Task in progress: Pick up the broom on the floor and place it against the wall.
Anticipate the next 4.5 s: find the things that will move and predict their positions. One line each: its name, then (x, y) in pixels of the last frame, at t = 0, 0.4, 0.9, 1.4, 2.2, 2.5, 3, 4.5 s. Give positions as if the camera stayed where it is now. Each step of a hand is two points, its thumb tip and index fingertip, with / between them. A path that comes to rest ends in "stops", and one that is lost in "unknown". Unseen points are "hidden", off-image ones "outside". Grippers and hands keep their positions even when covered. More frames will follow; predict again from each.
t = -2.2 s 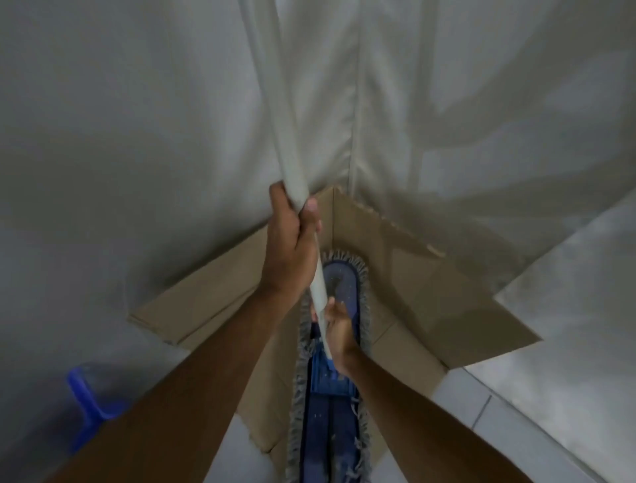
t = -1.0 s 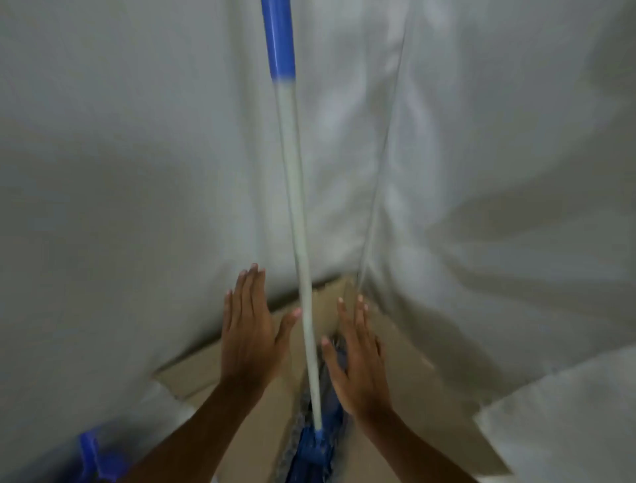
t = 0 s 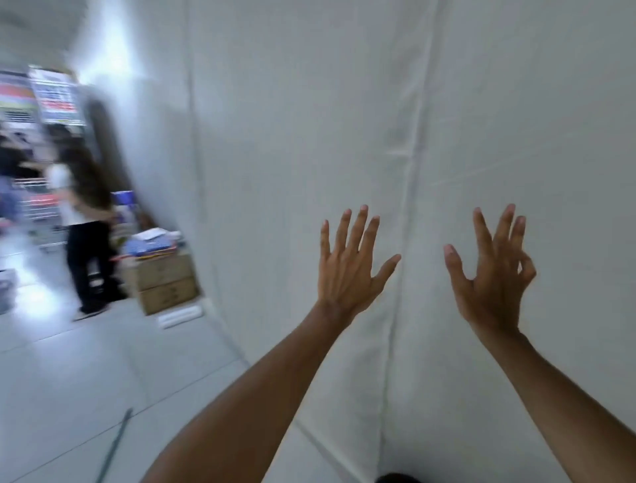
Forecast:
straw broom with green striped handle: (109, 458) (109, 458) (109, 458) (109, 458) outside (89, 436) (142, 310) outside
left hand: (379, 257)/(356, 221) (155, 272)/(132, 244) (48, 309)/(26, 298) (21, 373)/(19, 380) outside (82, 424)/(81, 425) (142, 300)/(149, 294) outside
right hand: (430, 246)/(457, 212) (192, 257)/(210, 226) (81, 285)/(95, 264) (53, 348)/(66, 343) (83, 475)/(89, 477) (94, 402)/(99, 406) (166, 286)/(169, 292) outside

